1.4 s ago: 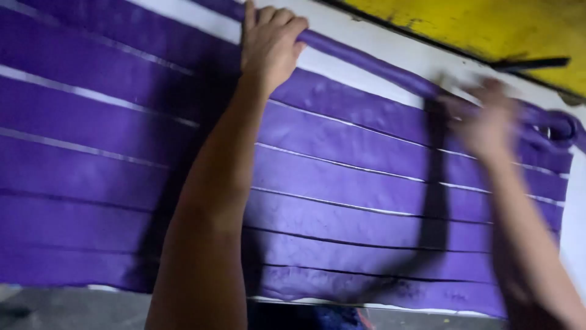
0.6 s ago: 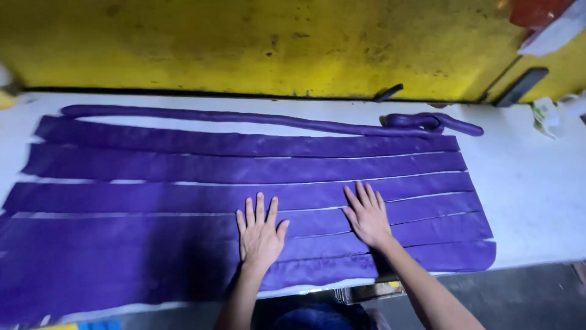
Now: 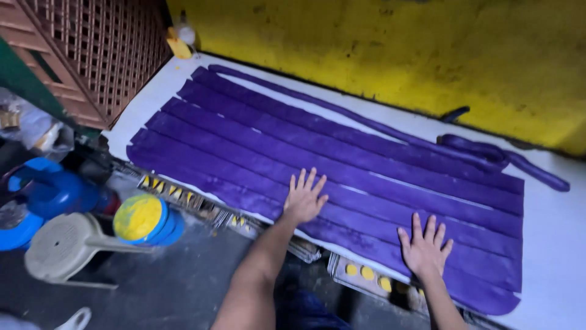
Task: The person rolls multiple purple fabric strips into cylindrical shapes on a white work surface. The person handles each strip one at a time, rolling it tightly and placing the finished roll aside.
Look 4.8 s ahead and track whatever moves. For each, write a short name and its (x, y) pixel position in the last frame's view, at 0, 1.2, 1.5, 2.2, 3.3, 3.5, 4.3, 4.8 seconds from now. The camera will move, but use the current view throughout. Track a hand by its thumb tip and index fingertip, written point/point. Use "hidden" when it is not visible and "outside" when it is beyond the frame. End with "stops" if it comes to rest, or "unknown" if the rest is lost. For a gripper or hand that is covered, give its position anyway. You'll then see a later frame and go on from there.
long purple dough rope: (375, 126) (373, 137) (383, 139) (397, 143) (402, 142) (408, 140) (450, 149) (441, 146)
left hand: (327, 197)/(324, 177) (342, 117)/(347, 108) (357, 111)/(358, 112) (383, 132)/(390, 119) (376, 128)/(375, 117) (379, 129)/(378, 121) (429, 134)/(435, 133) (496, 157)/(508, 150)
right hand: (401, 229)/(415, 215) (384, 138)/(397, 133) (394, 139)/(404, 129) (512, 144)/(522, 123) (456, 136)/(456, 144) (515, 147)/(519, 144) (498, 161)/(496, 148) (541, 175)/(567, 168)

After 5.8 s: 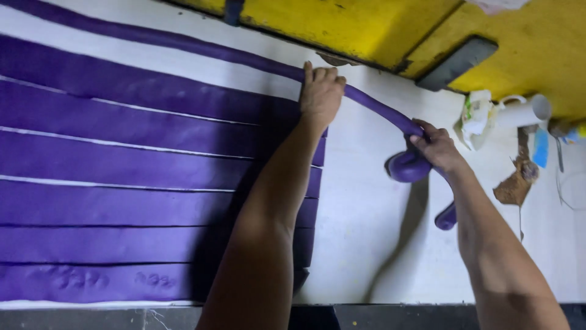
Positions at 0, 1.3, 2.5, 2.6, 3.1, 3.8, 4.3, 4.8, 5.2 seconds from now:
long purple dough rope: (284, 70) (275, 65) (77, 8) (77, 8) (77, 8) (48, 1) (38, 5) (22, 3) (63, 16)
left hand: (341, 91)/(341, 81) (284, 321)/(280, 312) outside outside outside outside outside outside outside
right hand: (410, 135)/(415, 121) (339, 152)/(361, 158) (23, 193)/(34, 158) (25, 195)/(37, 161) (57, 192)/(69, 158) outside outside outside outside

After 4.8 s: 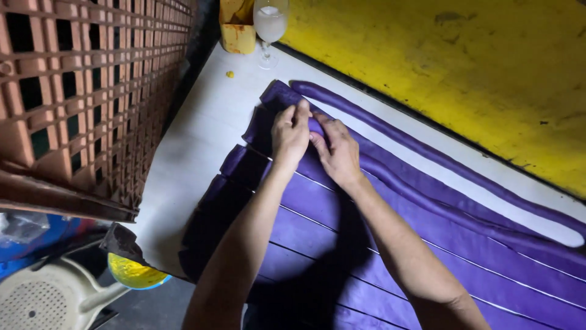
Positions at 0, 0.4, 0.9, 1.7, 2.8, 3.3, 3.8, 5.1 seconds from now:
long purple dough rope: (435, 156) (439, 159) (435, 156) (445, 161) (419, 135) (424, 139) (436, 142) (401, 134)
left hand: (302, 101)/(308, 115) (303, 101)/(294, 103) (309, 81)/(311, 74) (306, 66)/(311, 73) (391, 120)/(394, 105) (418, 138)/(424, 113) (455, 148)/(458, 142) (517, 189)/(535, 173)
right hand: (309, 133)/(313, 111) (319, 136)/(321, 123) (345, 97)/(337, 78) (355, 104)/(348, 89) (446, 158)/(458, 138) (485, 186)/(502, 165) (517, 194)/(525, 175) (561, 219)/(578, 211)

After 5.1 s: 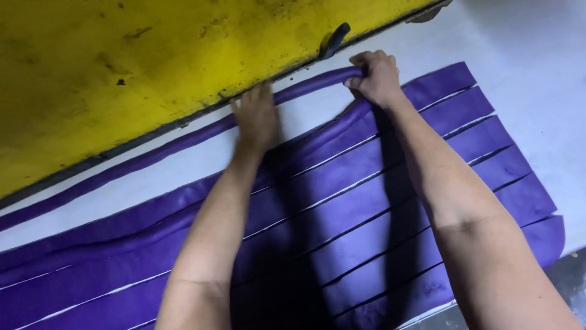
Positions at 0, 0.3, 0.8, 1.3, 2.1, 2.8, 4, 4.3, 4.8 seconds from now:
long purple dough rope: (215, 128) (216, 128) (183, 147) (104, 218) (57, 226) (117, 204) (156, 163) (174, 159) (189, 153)
left hand: (273, 106)/(268, 80) (300, 108)/(283, 71) (106, 257)/(92, 238) (42, 252)/(20, 249) outside (7, 235)/outside (158, 176)/(150, 164) (181, 168)/(171, 154) (171, 169)/(166, 147)
right hand: (346, 83)/(352, 59) (349, 75)/(354, 62) (182, 242)/(170, 209) (123, 199)/(139, 182) outside (56, 223)/(51, 212) (168, 193)/(164, 150) (189, 159)/(205, 161) (262, 144)/(251, 120)

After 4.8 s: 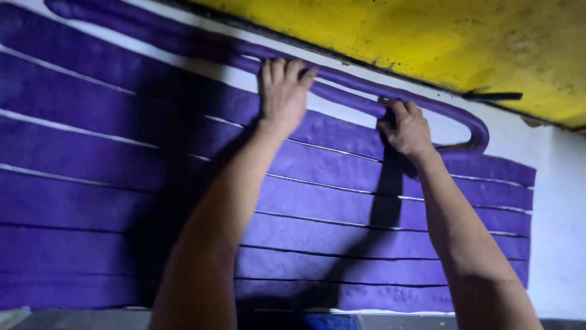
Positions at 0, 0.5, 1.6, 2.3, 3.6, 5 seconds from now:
long purple dough rope: (320, 85) (308, 76) (461, 133) (491, 134) (537, 140) (444, 116)
left hand: (302, 88)/(316, 68) (347, 93)/(346, 86) (398, 101)/(394, 104) (443, 119)/(444, 116) (485, 149)/(520, 120) (453, 167)/(459, 143)
right hand: (381, 124)/(385, 100) (383, 115)/(388, 99) (426, 129)/(434, 112) (486, 145)/(487, 131) (509, 136)/(516, 133) (521, 128)/(523, 123)

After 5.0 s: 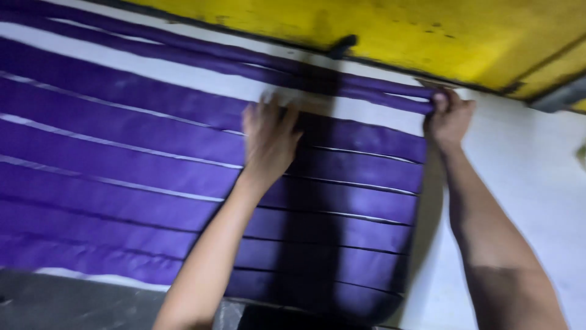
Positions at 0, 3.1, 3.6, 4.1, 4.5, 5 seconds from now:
long purple dough rope: (233, 60) (400, 142) stops
left hand: (301, 132)/(296, 101) outside outside outside (405, 247)/(393, 213) (405, 252)/(397, 219)
right hand: (438, 95)/(443, 90) outside unknown

